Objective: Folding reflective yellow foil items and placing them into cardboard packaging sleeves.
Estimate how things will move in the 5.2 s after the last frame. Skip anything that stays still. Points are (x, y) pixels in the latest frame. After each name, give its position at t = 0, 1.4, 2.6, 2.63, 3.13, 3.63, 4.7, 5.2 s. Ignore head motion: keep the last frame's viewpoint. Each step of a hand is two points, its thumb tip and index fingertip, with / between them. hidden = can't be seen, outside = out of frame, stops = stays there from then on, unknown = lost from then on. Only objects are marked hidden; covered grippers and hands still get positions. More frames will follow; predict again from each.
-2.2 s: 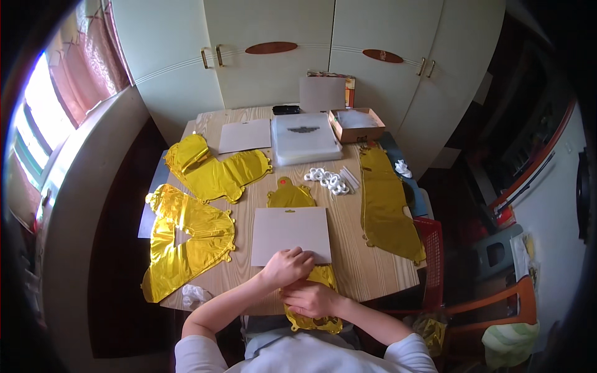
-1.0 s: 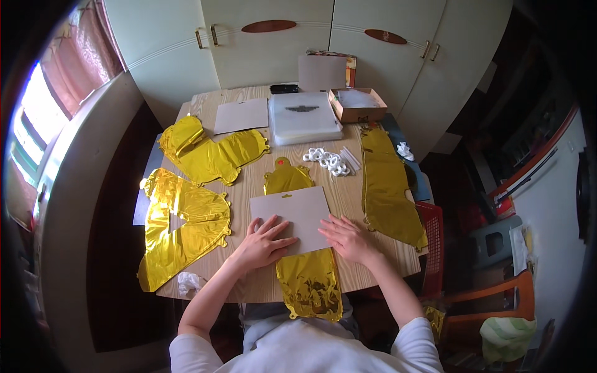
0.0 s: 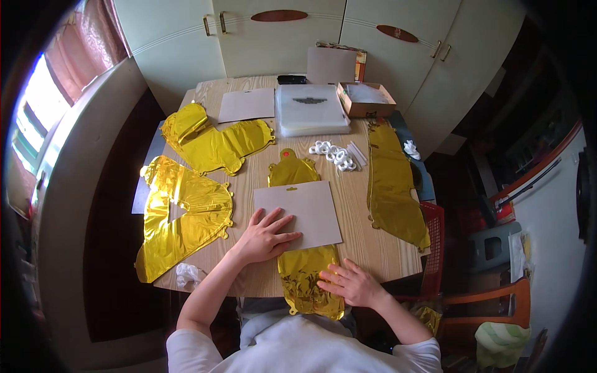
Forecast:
gold foil balloon: (306, 266) (306, 286) (313, 279) (313, 276) (304, 239) (302, 237) (302, 231) (302, 238)
printed cardboard backing card: (298, 215) (300, 238) (298, 234) (298, 232) (267, 227) (266, 226) (267, 241) (267, 252)
right hand: (336, 293)/(319, 283) (338, 286)/(326, 271) (332, 258)/(330, 252) (332, 257)/(330, 251) (318, 251)/(329, 242) (317, 245)/(330, 224) (319, 274)/(331, 225) (328, 278)/(337, 237)

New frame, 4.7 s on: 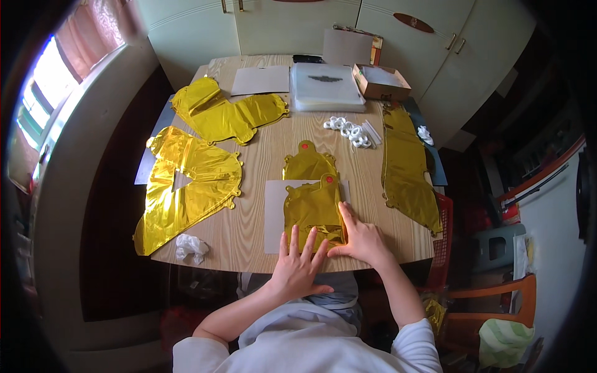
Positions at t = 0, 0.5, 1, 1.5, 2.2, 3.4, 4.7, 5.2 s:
gold foil balloon: (312, 205) (313, 214) (315, 214) (312, 216) (314, 216) (309, 217) (315, 219) (314, 213)
printed cardboard backing card: (275, 214) (274, 226) (274, 225) (274, 226) (274, 226) (274, 226) (342, 167) (371, 164)
left hand: (331, 288)/(327, 241) (327, 300)/(326, 255) (329, 299)/(333, 255) stops
right hand: (328, 252)/(343, 201) (338, 258)/(350, 214) (348, 231)/(351, 213) (330, 247)/(332, 219) (332, 209)/(343, 191) (323, 241)/(328, 211) (390, 150)/(388, 146) (440, 195)/(437, 190)

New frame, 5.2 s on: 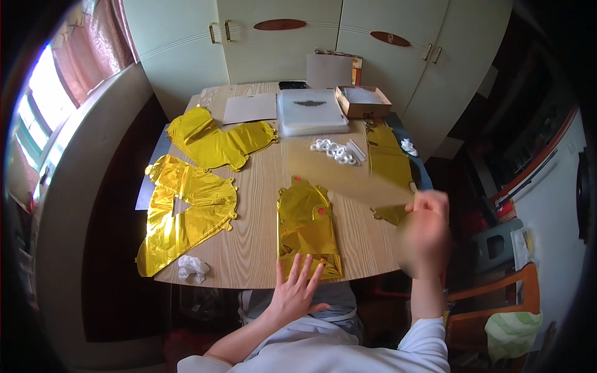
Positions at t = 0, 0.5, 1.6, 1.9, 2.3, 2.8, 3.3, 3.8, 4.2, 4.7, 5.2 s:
gold foil balloon: (307, 230) (305, 214) (302, 205) (302, 205) (304, 207) (302, 206) (302, 205) (301, 205) (302, 206) (302, 206) (301, 238)
printed cardboard backing card: (350, 179) (306, 272) (310, 258) (310, 257) (310, 257) (309, 256) (309, 254) (310, 252) (311, 252) (310, 251) (329, 263)
left hand: (327, 305)/(321, 266) (261, 278)/(256, 258) (309, 273)/(314, 255) (312, 275)/(314, 253) (314, 277)/(314, 253) (314, 280)/(315, 256) (319, 278)/(319, 252) (331, 279)/(329, 250) (335, 277)/(331, 249) (334, 277)/(331, 248) (333, 281)/(324, 259)
right hand: (419, 200)/(416, 196) (348, 306)/(343, 306) (328, 226)/(322, 222) (327, 225)/(321, 221) (318, 202)/(325, 184) (317, 216)/(324, 204) (321, 223)/(330, 216) (321, 224)/(330, 217) (322, 224)/(330, 217) (316, 212)/(315, 209) (330, 244)/(319, 238)

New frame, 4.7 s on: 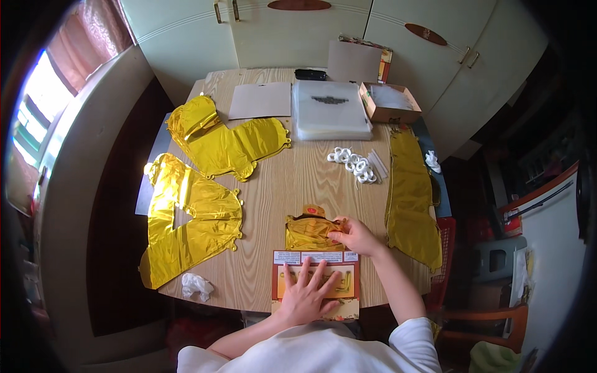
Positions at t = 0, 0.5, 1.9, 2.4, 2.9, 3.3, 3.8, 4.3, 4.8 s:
gold foil balloon: (313, 232) (309, 270) (315, 278) (317, 278) (312, 277) (319, 278) (317, 274) (314, 273) (319, 280)
printed cardboard backing card: (317, 282) (335, 294) (304, 320) stops
left hand: (338, 302)/(338, 273) (336, 305)/(330, 280) (295, 295)/(305, 264) (310, 304)/(303, 265) (313, 306)/(303, 267) (321, 272)/(317, 241) (309, 284)/(300, 246) (299, 279)/(291, 243) (321, 270)/(335, 247)
right hand: (328, 233)/(326, 229) (338, 269)/(328, 265) (338, 278)/(332, 276) (327, 284)/(324, 263) (321, 286)/(320, 256) (320, 284)/(319, 257) (324, 292)/(335, 251) stops

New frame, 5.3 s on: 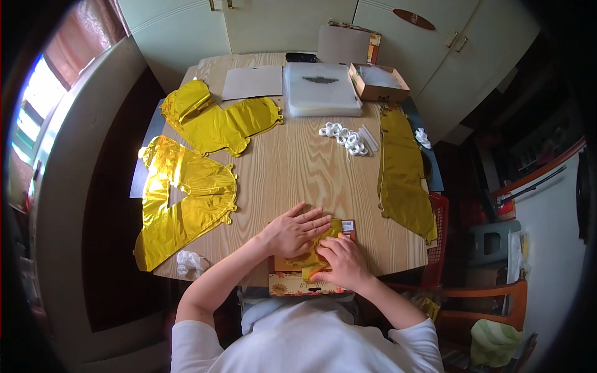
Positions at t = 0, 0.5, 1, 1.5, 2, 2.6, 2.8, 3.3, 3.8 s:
gold foil balloon: (313, 250) (311, 252) (307, 254) (308, 254) (306, 253) (320, 244) (322, 244) (326, 244) (324, 252)
right hand: (312, 277)/(320, 250) (319, 250)/(321, 248) (312, 257)/(318, 253) (318, 250)/(322, 251) (316, 250)/(319, 249) (311, 291)/(316, 264) (313, 295)/(318, 265) (311, 295)/(317, 266) (334, 233)/(331, 225)

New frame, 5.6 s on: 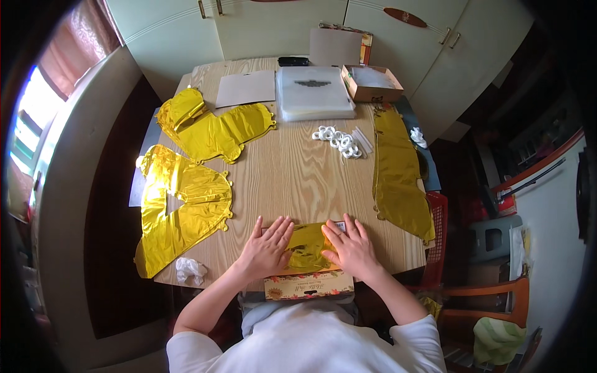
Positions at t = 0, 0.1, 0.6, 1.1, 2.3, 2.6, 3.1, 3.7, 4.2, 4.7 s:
gold foil balloon: (307, 247) (306, 248) (311, 255) (319, 252) (313, 253) (306, 252) (284, 274) (290, 241) (296, 241) (301, 242)
printed cardboard backing card: (309, 283) (309, 283) (309, 283) (296, 285) (416, 256) (391, 222) (354, 216) (322, 213) (303, 205) (303, 205)
left hand: (291, 252)/(291, 222) (285, 253)/(283, 222) (309, 242)/(321, 216) (315, 246)/(330, 224) (320, 270)/(321, 241) (313, 292)/(317, 257) (271, 299)/(283, 281) (268, 238)/(283, 238) (273, 245)/(278, 235) (295, 266)/(292, 225)
right hand: (324, 253)/(327, 226) (322, 259)/(326, 225) (322, 261)/(326, 226) (314, 296)/(311, 281) (421, 263)/(424, 252) (419, 260)/(422, 251) (383, 233)/(387, 213) (324, 250)/(326, 226) (311, 257)/(317, 215) (312, 264)/(317, 216)

